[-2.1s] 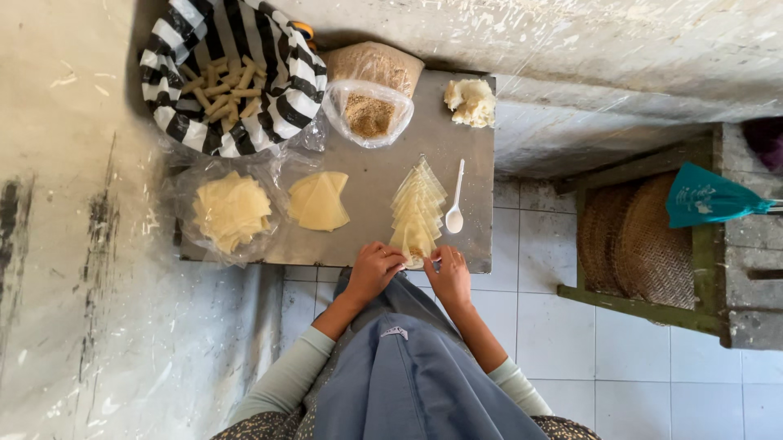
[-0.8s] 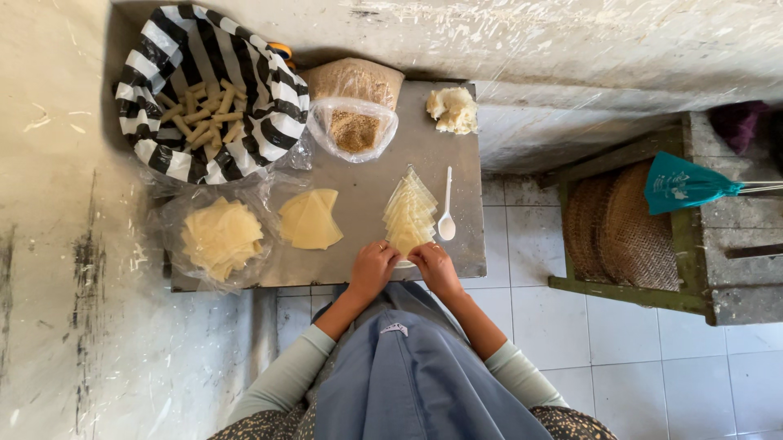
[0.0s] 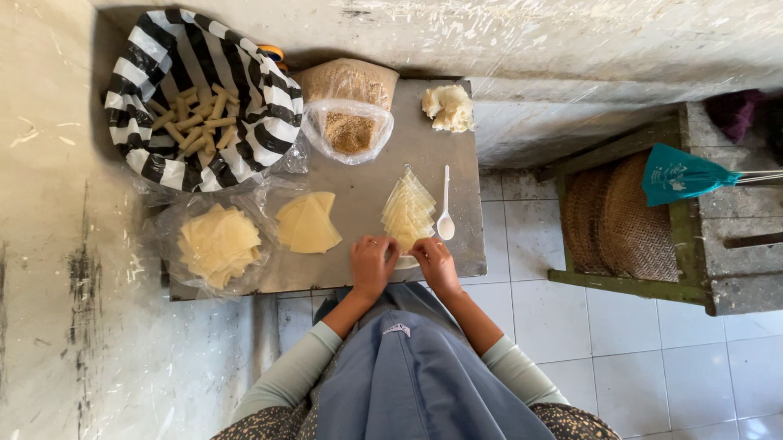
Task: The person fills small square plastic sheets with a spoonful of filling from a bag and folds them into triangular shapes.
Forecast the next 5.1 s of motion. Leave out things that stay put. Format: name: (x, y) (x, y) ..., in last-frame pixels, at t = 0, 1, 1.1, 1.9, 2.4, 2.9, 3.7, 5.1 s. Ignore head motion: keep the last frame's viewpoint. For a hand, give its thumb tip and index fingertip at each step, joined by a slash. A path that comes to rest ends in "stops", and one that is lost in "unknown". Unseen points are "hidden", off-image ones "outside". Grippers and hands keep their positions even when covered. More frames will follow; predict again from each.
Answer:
fanned row of pale wrappers: (409, 208) (409, 208) (409, 208) (409, 208) (409, 208) (416, 210) (419, 213) (367, 226)
thin pale triangular wrapper: (406, 249) (416, 227) (413, 230) (380, 178) hidden hidden hidden hidden
left hand: (400, 252)/(395, 247) (401, 256)/(387, 230) (400, 257)/(386, 231) (399, 259)/(385, 232) (383, 216)/(369, 196) (410, 205)/(391, 219) (405, 209)/(400, 206) (344, 216)/(336, 195)
right hand: (414, 251)/(418, 246) (425, 242)/(412, 208) (427, 241)/(414, 207) (395, 172)/(395, 172) (346, 162)/(344, 156) (388, 252)/(394, 241) (401, 245)/(405, 240) (442, 197)/(449, 199)

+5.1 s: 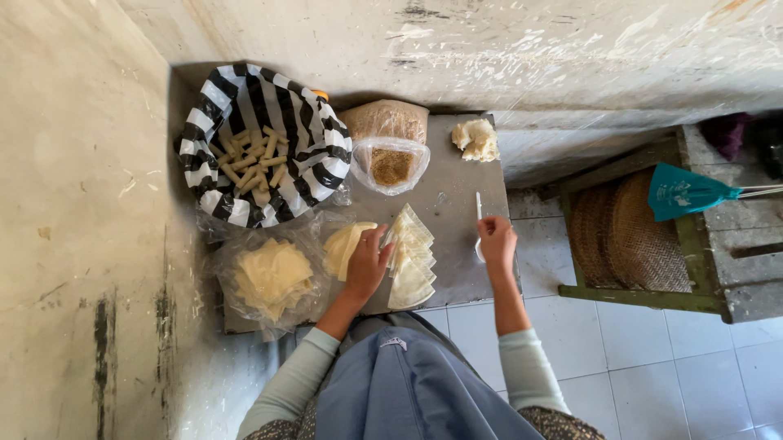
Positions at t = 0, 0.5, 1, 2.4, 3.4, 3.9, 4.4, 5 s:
white plastic spoon: (481, 229) (476, 228) (463, 206) (465, 206) (462, 205) (467, 214) (454, 203) hidden
left hand: (392, 246)/(384, 227) (356, 269)/(355, 255) (352, 284)/(352, 274) (351, 283)/(353, 275) (350, 284)/(352, 278) (351, 284)/(353, 278) (354, 265)/(353, 259) (370, 151)/(363, 144)
right hand: (477, 223)/(482, 225) (475, 224)/(483, 221) (463, 208)/(466, 202) (468, 210)/(468, 209) (466, 211)/(465, 210) (467, 218)/(472, 216) (451, 203)/(454, 197) (418, 150)/(428, 146)

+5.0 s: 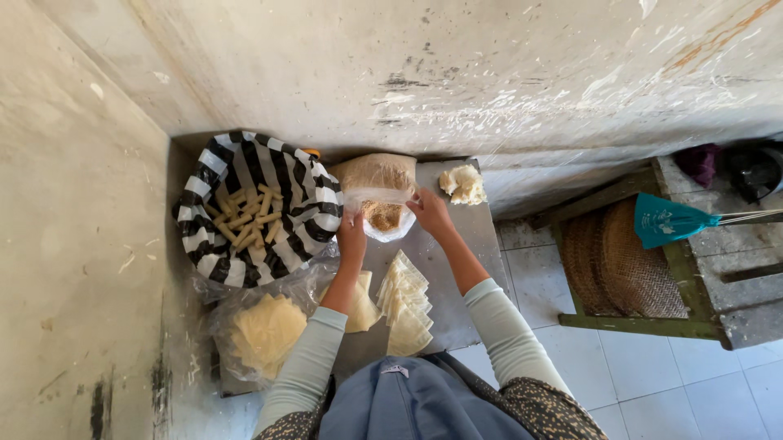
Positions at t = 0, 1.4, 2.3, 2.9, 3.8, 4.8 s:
white plastic spoon: hidden (528, 286) (530, 284) (548, 289) (513, 282) (527, 305)
clear bag of brown filling: (380, 196) (472, 262) stops
left hand: (360, 207)/(352, 200) (459, 278)/(458, 277) (461, 265)/(462, 273) (440, 309)/(428, 292) (394, 356)/(383, 348) (403, 366)/(390, 362)
right hand: (406, 202)/(416, 197) (521, 276)/(518, 279) (526, 265)/(521, 271) (553, 273)/(537, 275) (499, 311)/(510, 314) (533, 306)/(530, 303)

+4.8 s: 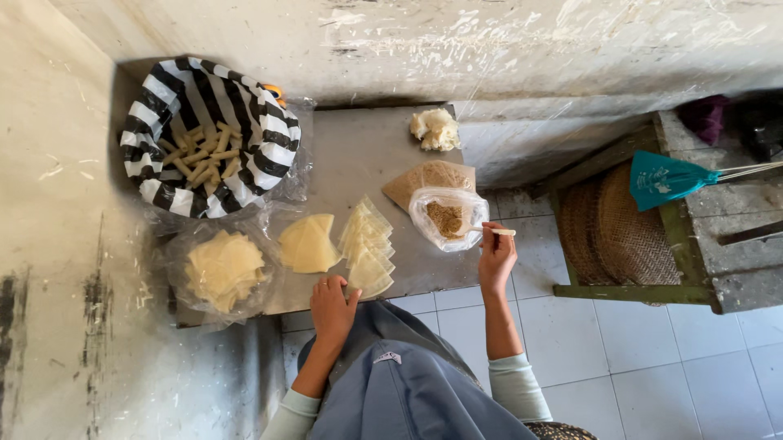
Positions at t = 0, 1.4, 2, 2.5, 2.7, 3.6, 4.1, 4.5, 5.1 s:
white plastic spoon: (482, 230) (379, 288) (472, 220) stops
right hand: (486, 227)/(484, 226) (383, 293)/(378, 287) (475, 219)/(474, 217) (461, 256)/(467, 242) (434, 266)/(420, 257) (380, 283)/(389, 273) (370, 290)/(373, 276) (369, 284)/(370, 273) (369, 282)/(369, 274)

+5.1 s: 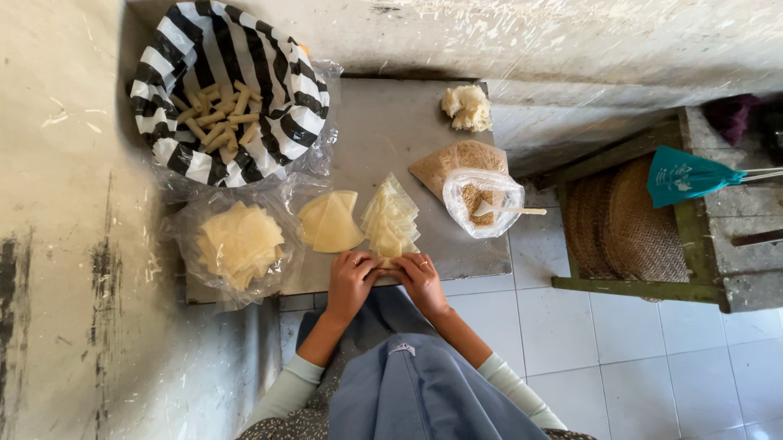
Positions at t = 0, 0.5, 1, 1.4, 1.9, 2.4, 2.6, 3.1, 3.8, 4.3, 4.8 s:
white plastic spoon: (510, 209) (510, 209) (510, 209) (510, 209) (510, 209) (510, 209) (510, 209) (511, 210) (527, 229) (430, 256) (407, 276)
thin pale triangular wrapper: (388, 260) (388, 254) (388, 257) (389, 262) (400, 240) (334, 165) (211, 89) hidden hidden hidden hidden
left hand: (383, 269)/(379, 261) (382, 260)/(379, 255) (383, 262)/(379, 258) (384, 266)/(377, 262) (380, 267)/(365, 253) (381, 268)/(372, 268) (380, 270)/(373, 269) (382, 275)/(373, 265) (381, 274)/(371, 262) stops
right hand: (397, 269)/(397, 261) (397, 260)/(399, 254) (400, 260)/(399, 256) (398, 263)/(399, 257) (410, 257)/(394, 225) (351, 162)/(352, 141) (393, 157)/(397, 138) (516, 206)/(511, 204) (545, 227)/(529, 226) (448, 250)/(439, 249) (410, 280)/(408, 272)

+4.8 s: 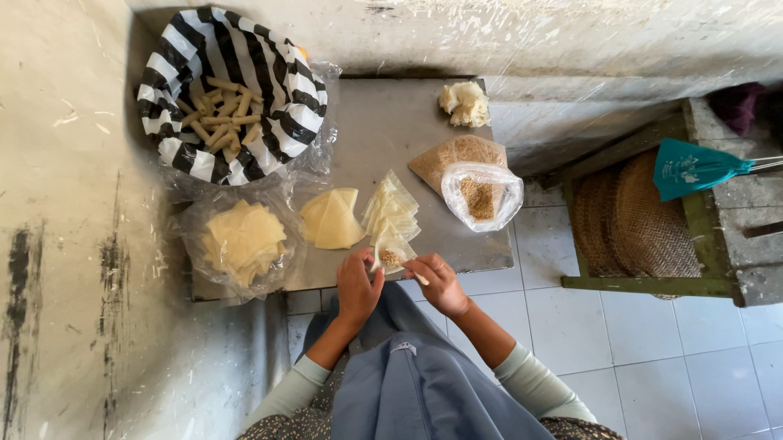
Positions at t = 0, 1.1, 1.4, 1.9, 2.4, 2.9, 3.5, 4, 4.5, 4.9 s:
white plastic spoon: (406, 268) (500, 204) stops
thin pale triangular wrapper: (391, 253) (394, 251) (396, 250) (390, 243) (389, 248) (389, 248) (393, 252) (408, 225) (358, 183) hidden
left hand: (382, 270)/(371, 251) (385, 273)/(386, 258) (385, 270)/(387, 262) (386, 259)/(385, 253) (390, 258)/(383, 249) (385, 254)/(379, 249) (387, 260)/(375, 251) (366, 245)/(358, 233) (384, 243)/(370, 236) (381, 244)/(372, 241)
right hand: (409, 272)/(407, 263) (416, 258)/(425, 251) (413, 259)/(419, 253) (396, 263)/(399, 253) (398, 253)/(398, 246) (398, 255)/(400, 249) (405, 266)/(398, 256) (416, 248)/(401, 209) (373, 181)/(372, 160) (479, 202)/(492, 211)

